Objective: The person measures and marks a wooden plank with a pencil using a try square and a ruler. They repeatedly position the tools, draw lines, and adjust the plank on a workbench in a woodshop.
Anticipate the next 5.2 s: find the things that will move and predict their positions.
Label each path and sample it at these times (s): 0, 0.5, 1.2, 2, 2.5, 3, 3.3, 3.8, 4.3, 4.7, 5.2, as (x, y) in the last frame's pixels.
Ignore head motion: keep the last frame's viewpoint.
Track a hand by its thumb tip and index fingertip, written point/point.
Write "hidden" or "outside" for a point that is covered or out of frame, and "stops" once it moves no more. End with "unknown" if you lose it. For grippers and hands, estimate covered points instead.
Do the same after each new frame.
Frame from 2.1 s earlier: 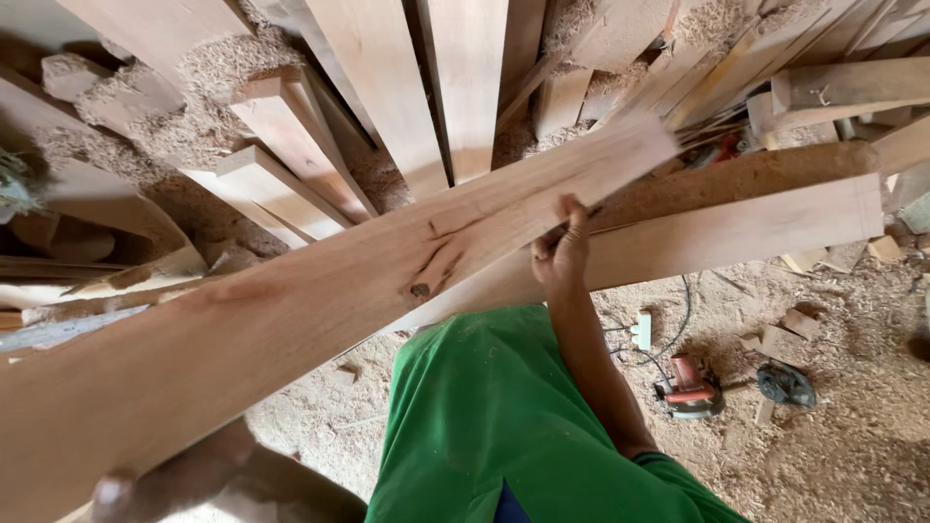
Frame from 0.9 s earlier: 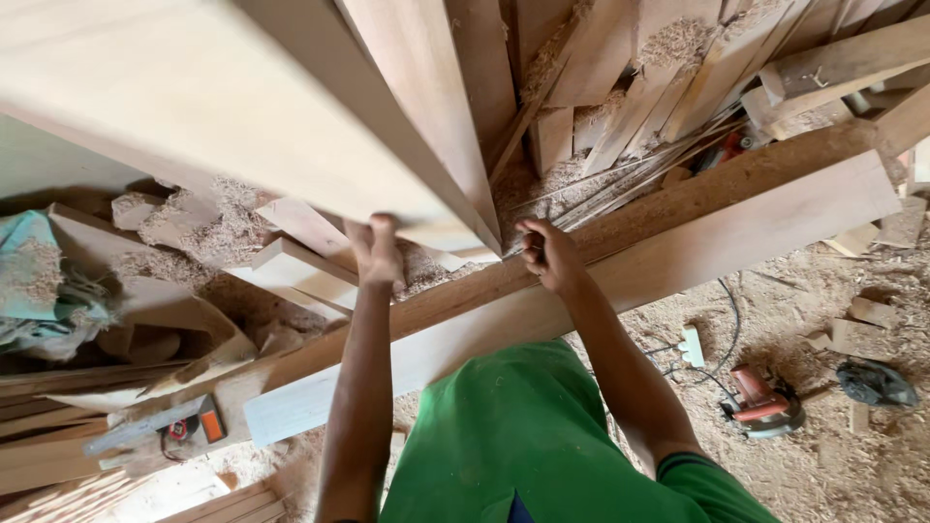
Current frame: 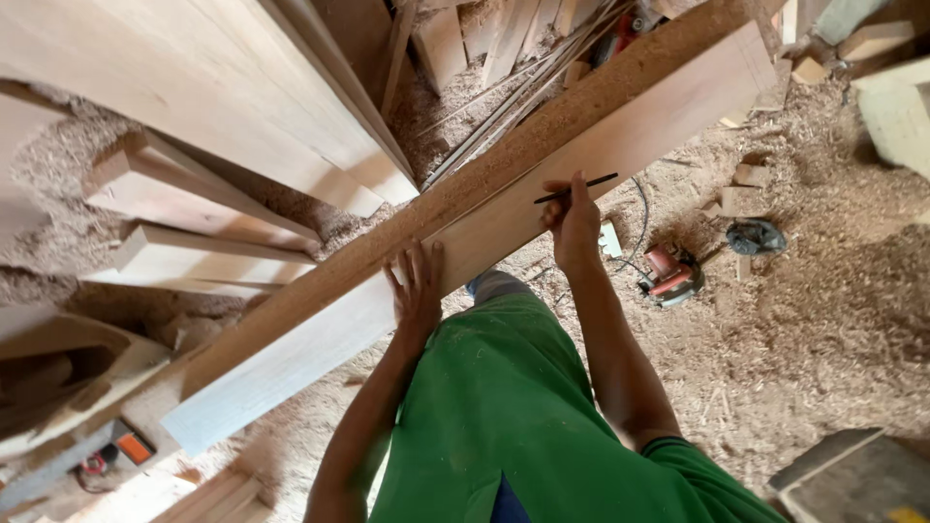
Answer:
long pale plank: (487, 235) (508, 197) (485, 206) (477, 219) (502, 137) outside (148, 56) outside stops
black pencil: (575, 189) (557, 190) (562, 191) hidden hidden (440, 72) (461, 76) (456, 163) (455, 202) (461, 202) (461, 191)
left hand: (435, 286)/(434, 240) (453, 251)/(415, 213) (469, 244)/(426, 214) (493, 223)/(461, 193) (445, 193)/(417, 146) (374, 186)/(304, 147) (275, 152)/(188, 135) (457, 393)/(498, 348) (451, 381)/(487, 327) (444, 379)/(471, 321) (459, 406)/(474, 339)
right hand: (582, 174)/(549, 190) (532, 189)/(528, 180) (541, 187)/(536, 190) (678, 48)/(663, 41) outside (403, 48)/outside (412, 51)/(393, 29) (461, 230)/(461, 222) (440, 213)/(439, 206) (453, 216)/(451, 208) (456, 206)/(456, 199)

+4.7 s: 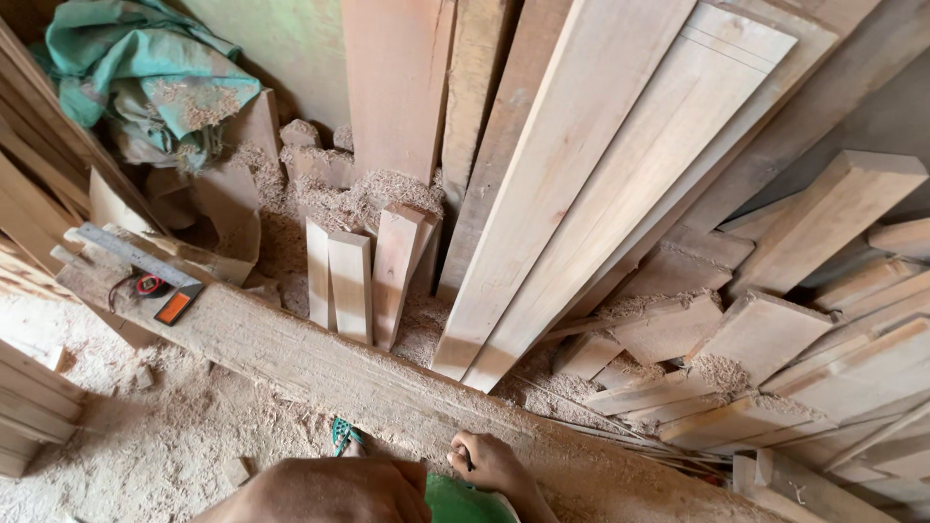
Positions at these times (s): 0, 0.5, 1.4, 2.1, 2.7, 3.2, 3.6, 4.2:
short pinkish plank with knot: (395, 276) (395, 276) (395, 276) (395, 276) (395, 276) (395, 276) (376, 292) (367, 324)
black pencil: (466, 459) (473, 451) (403, 456) (390, 457) (426, 444) (407, 330) (411, 319) (416, 302)
right hand: (451, 460)/(456, 453) (460, 456)/(464, 451) (387, 456)/(395, 443) (376, 458)/(386, 447) (411, 445)/(417, 434) (397, 329)/(397, 330) (412, 259)/(414, 233) (392, 325)/(408, 297)

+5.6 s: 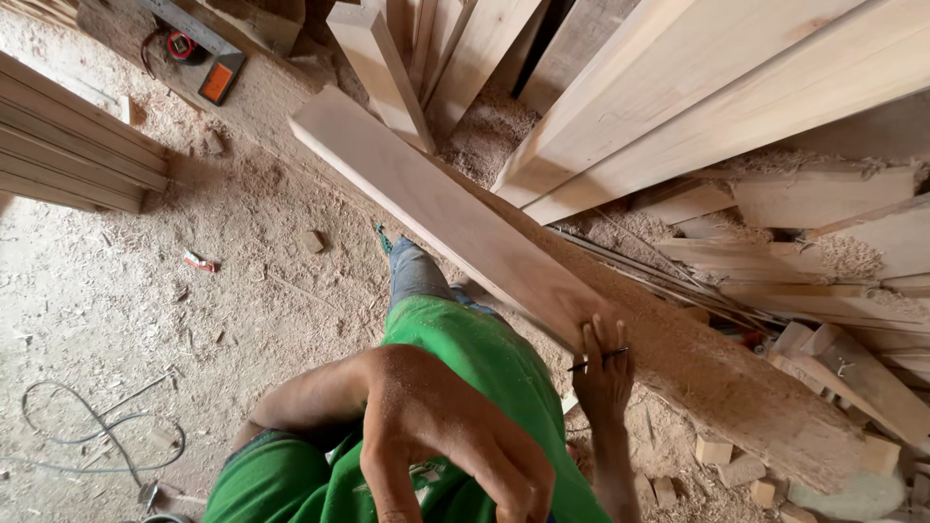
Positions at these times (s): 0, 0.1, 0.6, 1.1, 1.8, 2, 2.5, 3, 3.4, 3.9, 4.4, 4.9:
short pinkish plank with knot: (453, 221) (445, 225) (449, 231) (459, 229) (440, 139) (564, 104) (560, 265) (498, 96) (436, 201) (446, 206) (448, 186) (436, 165)
short pale plank with grey streaks: (480, 58) (480, 58) (480, 58) (480, 58) (480, 58) (480, 58) (480, 58) (480, 58) (480, 58) (480, 58) outside (467, 12)
black pencil: (599, 359) (597, 362) (619, 320) (612, 321) (560, 332) (590, 315) (576, 301) (564, 289) (555, 280) (506, 215) (509, 12) (531, 12)
left hand: outside outside (433, 246)/(430, 244) (472, 194)/(415, 239) (459, 174)/(405, 80) (524, 211)/(475, 73) (536, 311)/(599, 238) (446, 136)/(517, 88) (364, 195)/(420, 194) (408, 160)/(352, 144) (437, 154)/(379, 117) (431, 136)/(382, 107)
right hand: (571, 352)/(589, 329) (562, 362)/(590, 328) (602, 301)/(622, 293) (596, 307)/(605, 302) (540, 321)/(541, 311) (579, 291)/(570, 286) (719, 399)/(707, 381) (532, 305)/(626, 255) (509, 300)/(559, 242) (498, 188)/(498, 185) (499, 3)/outside (511, 22)/outside

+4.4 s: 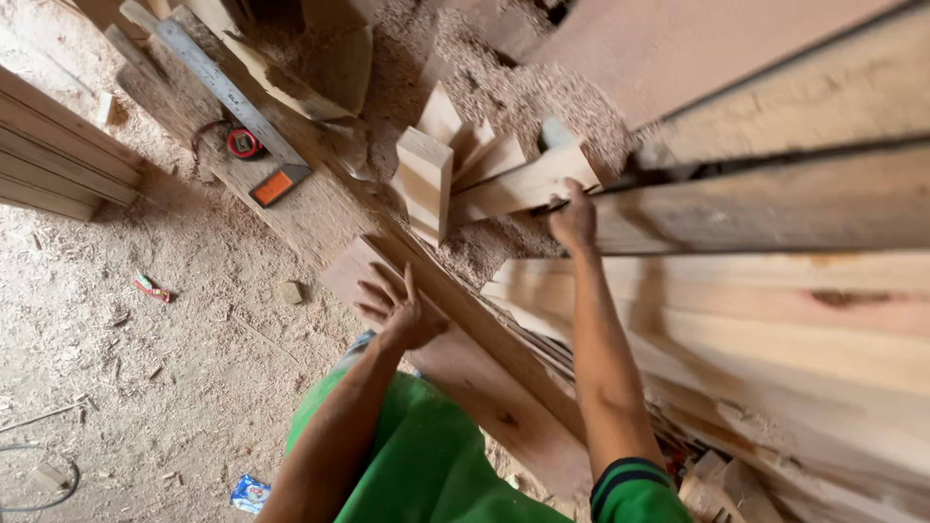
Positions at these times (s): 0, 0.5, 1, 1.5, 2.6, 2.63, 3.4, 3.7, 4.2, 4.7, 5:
short pale plank with grey streaks: (523, 186) (522, 192) (510, 253) (534, 345) (403, 384) (405, 382) (433, 374) (433, 374) (445, 382) (448, 383) (439, 378)
black pencil: (561, 203) (579, 199) (560, 282) (637, 461) outside outside outside outside (536, 522) (537, 515) (538, 515)
left hand: (455, 327)/(404, 268) (455, 316)/(411, 263) (463, 329)/(419, 268) (501, 361)/(487, 289) (324, 380)/(405, 349) (327, 378)/(405, 347) (347, 350)/(341, 349) (301, 295)/(278, 265) (313, 286)/(296, 253) (307, 297)/(290, 265) (302, 293)/(278, 269)
right hand: (554, 194)/(568, 179) (557, 199)/(595, 181) (524, 282)/(547, 275) (567, 428)/(611, 428) outside/(521, 489) outside/(518, 487) (570, 502)/(566, 503) (515, 510)/(526, 507) (529, 504)/(540, 502) (529, 491)/(544, 491) (530, 492)/(542, 490)

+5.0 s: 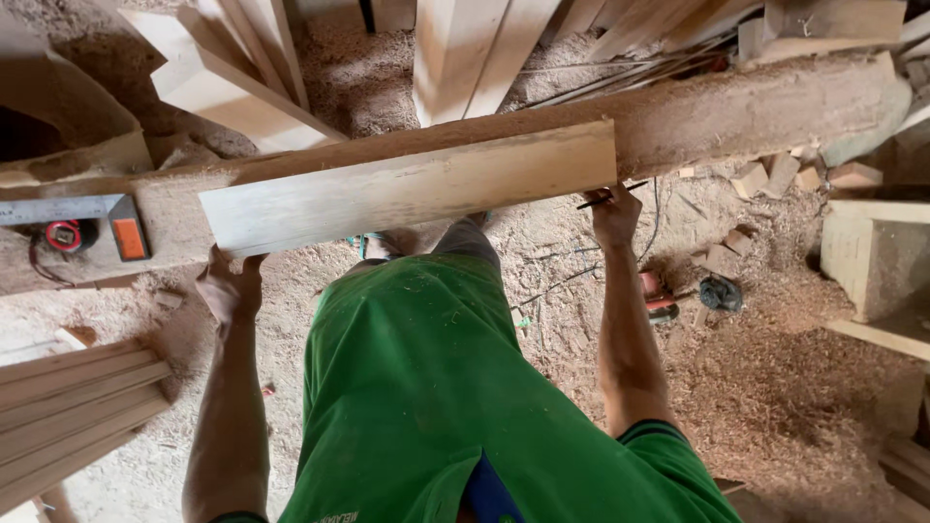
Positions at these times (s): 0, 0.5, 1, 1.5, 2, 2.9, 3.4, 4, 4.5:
short pale plank with grey streaks: (414, 189) (416, 187) (430, 181) (424, 189) (408, 200) (363, 200) stops
try square with orange handle: (73, 208) (73, 208) (73, 208) (73, 208) (73, 208) (55, 193) outside (182, 221) (581, 270)
black pencil: (612, 195) (608, 190) (619, 191) (621, 204) (613, 218) (556, 256) (548, 288) (594, 277) (648, 264)
left hand: (262, 243)/(232, 246) (253, 246)/(221, 252) (268, 246)/(227, 241) (269, 248)/(235, 232) (249, 257)/(239, 240) (163, 236)/(131, 222) (106, 204)/(48, 209) (283, 214)/(298, 221) (561, 338)/(512, 333)
right hand: (588, 188)/(593, 175) (589, 182)/(591, 171) (607, 182)/(604, 166) (596, 190)/(604, 176) (593, 215)/(603, 197) (562, 239)/(572, 229) (536, 284)/(544, 273) (581, 261)/(575, 259) (642, 237)/(608, 241)

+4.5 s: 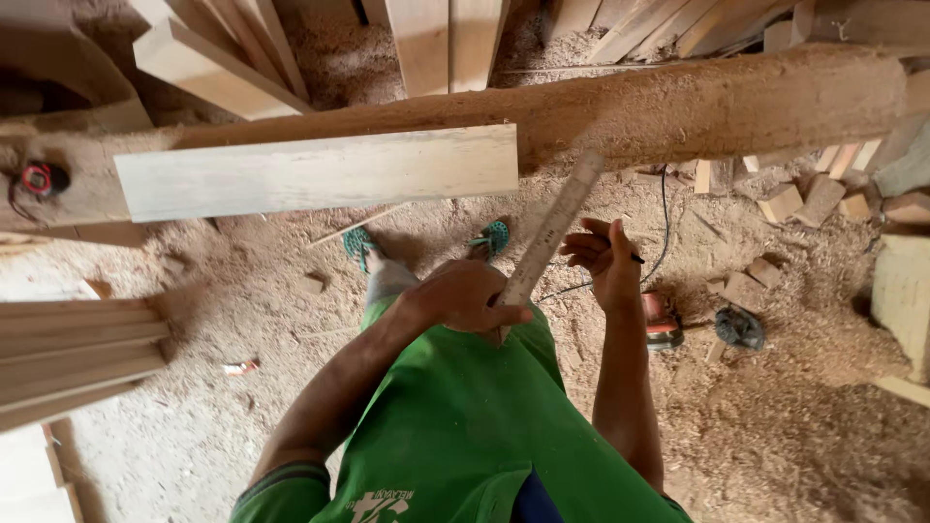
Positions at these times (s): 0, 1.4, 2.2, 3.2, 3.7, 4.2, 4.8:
try square with orange handle: (541, 247) (432, 212) (442, 187) stops
black pencil: (628, 254) (576, 217) (566, 199) (573, 192) (588, 168) (553, 167) (556, 172)
left hand: (527, 320)/(482, 316) (399, 217)/(392, 211) (383, 193)/(364, 190) (396, 190)/(364, 193) stops
right hand: (621, 227)/(588, 231) (553, 198)/(553, 198) (539, 188)/(542, 176) (554, 181)/(557, 162) (555, 167)/(547, 176) (522, 172)/(518, 175) (526, 172)/(521, 172)

